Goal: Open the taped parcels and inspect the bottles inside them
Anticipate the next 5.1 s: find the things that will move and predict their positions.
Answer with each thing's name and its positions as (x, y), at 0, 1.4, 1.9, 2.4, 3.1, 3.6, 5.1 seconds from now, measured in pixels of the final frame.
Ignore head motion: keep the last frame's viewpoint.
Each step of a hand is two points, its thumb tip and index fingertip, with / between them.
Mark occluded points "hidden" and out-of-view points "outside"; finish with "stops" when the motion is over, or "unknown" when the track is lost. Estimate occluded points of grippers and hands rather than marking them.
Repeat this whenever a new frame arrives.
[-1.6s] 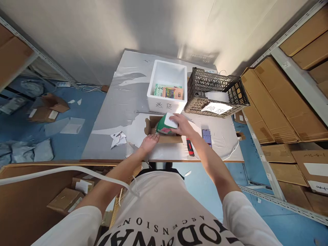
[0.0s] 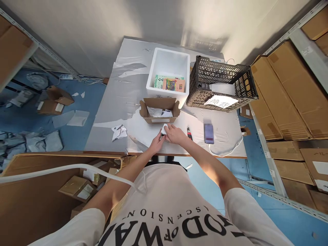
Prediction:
green and white product box: (164, 133) (168, 129) (165, 130) (168, 132) (171, 123) stops
pink bottle: hidden (167, 133) (165, 132) (175, 125) (179, 119) (179, 122) (181, 123)
left hand: (165, 137)/(162, 129) (169, 141)/(166, 123) (169, 141)/(166, 125) (170, 141)/(165, 124) (183, 144)/(178, 124) (181, 144)/(175, 127) (179, 148)/(167, 132)
right hand: (167, 135)/(166, 129) (173, 137)/(169, 135) (168, 135)/(163, 131) (184, 131)/(173, 119) (180, 138)/(178, 130) (195, 131)/(190, 120) (195, 105)/(195, 101)

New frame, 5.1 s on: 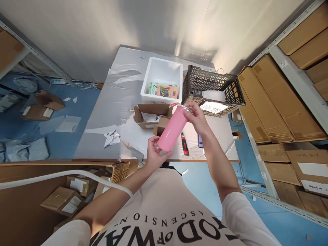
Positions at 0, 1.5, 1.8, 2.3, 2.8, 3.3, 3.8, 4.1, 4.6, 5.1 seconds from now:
green and white product box: (161, 127) (161, 127) (161, 136) (161, 138) (158, 136) (157, 134) (162, 135) (163, 134) (158, 134) (162, 135)
pink bottle: (173, 128) (173, 132) (183, 113) (174, 126) (165, 135) (161, 136) hidden hidden hidden hidden
left hand: (171, 153)/(160, 138) (175, 157)/(163, 143) (160, 142)/(153, 134) (164, 139)/(161, 132) (163, 142)/(160, 135) (160, 142)/(154, 132) (161, 145)/(161, 136) (163, 148)/(161, 136) (162, 144)/(159, 135) (159, 144)/(161, 136)
right hand: (185, 112)/(185, 108) (177, 120)/(181, 111) (192, 111)/(199, 102) (180, 129)/(186, 122) (164, 141)/(164, 137) (164, 146)/(162, 139) (168, 140)/(168, 137) (165, 137)/(177, 126) (163, 142)/(161, 139) (161, 147)/(161, 140)

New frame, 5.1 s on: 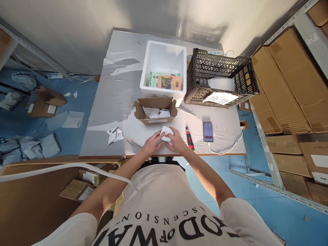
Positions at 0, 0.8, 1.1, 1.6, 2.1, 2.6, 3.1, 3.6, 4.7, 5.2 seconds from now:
green and white product box: (166, 135) (240, 52) (204, 76) (202, 80) (205, 79) hidden hidden hidden hidden hidden
small brown cardboard parcel: (156, 111) (156, 111) (156, 111) (155, 109) (156, 111) (153, 114) (157, 129) (156, 128) (160, 133) (160, 132)
left hand: (163, 141)/(165, 133) (152, 138)/(150, 131) (146, 137)/(142, 133) (148, 126)/(142, 121) (147, 125)/(143, 121) (140, 124)/(139, 123) (140, 133)/(142, 132) (142, 141)/(141, 137) (147, 126)/(144, 130) (154, 137)/(154, 135)
right hand: (166, 144)/(165, 137) (251, 58)/(262, 46) (203, 80)/(208, 74) (200, 80)/(207, 81) (208, 82)/(213, 78) (169, 121)/(170, 119) (175, 130)/(173, 132) (173, 141)/(173, 140) (175, 128)/(176, 132) (189, 141)/(192, 135)

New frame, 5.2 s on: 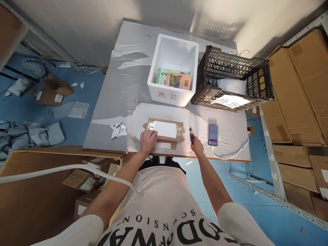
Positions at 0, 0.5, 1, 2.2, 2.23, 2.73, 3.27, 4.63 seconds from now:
small brown cardboard parcel: (165, 133) (165, 134) (166, 135) (165, 134) (165, 134) (167, 134) (166, 132) (194, 179)
red and black utility knife: (192, 137) (158, 129) (162, 129) (182, 134) (183, 135) (205, 133) (191, 137) (192, 139)
left hand: (158, 137)/(158, 135) (156, 140)/(159, 134) (157, 140)/(159, 135) (158, 141)/(160, 136) (158, 141)/(160, 136) (159, 141)/(161, 135) (154, 140)/(150, 129) (192, 180)/(190, 170)
right hand: (192, 144)/(196, 137) (168, 135)/(157, 129) (171, 135)/(159, 130) (195, 140)/(179, 135) (196, 140)/(180, 136) (210, 142)/(205, 131) (190, 143)/(191, 135) (209, 188)/(212, 185)

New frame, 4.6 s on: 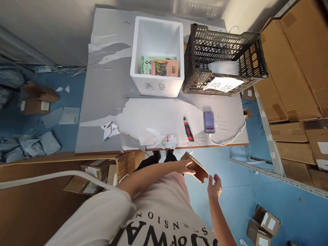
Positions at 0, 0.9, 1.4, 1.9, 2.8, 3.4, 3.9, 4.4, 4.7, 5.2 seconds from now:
small brown cardboard parcel: (195, 167) (183, 155) stops
larger taped cardboard parcel: (112, 176) (112, 176) (112, 176) (112, 176) (120, 181) (77, 220) outside (138, 152) (159, 133) (158, 128)
left hand: (191, 169)/(189, 160) (185, 179)/(190, 159) (143, 158)/(124, 144) (59, 240)/outside (109, 205)/(116, 193) outside/(73, 241) outside (99, 160)/(115, 156) (130, 132)/(138, 133) (132, 134)/(135, 132)
right hand: (209, 174)/(212, 171) (195, 172)/(206, 164) (156, 143)/(160, 128) (75, 189)/(72, 169) (114, 163)/(120, 168) (74, 187)/(82, 194) (79, 200)/(84, 194) (174, 147)/(165, 145) (189, 132)/(178, 133) unknown

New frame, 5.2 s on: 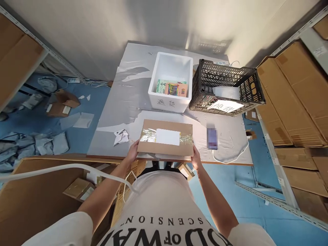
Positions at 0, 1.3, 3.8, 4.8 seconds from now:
larger taped cardboard parcel: (166, 139) (166, 134) (166, 131) (164, 132)
left hand: (142, 142)/(145, 140) (144, 146)/(145, 140) (141, 131)/(144, 134) (142, 131)/(141, 138)

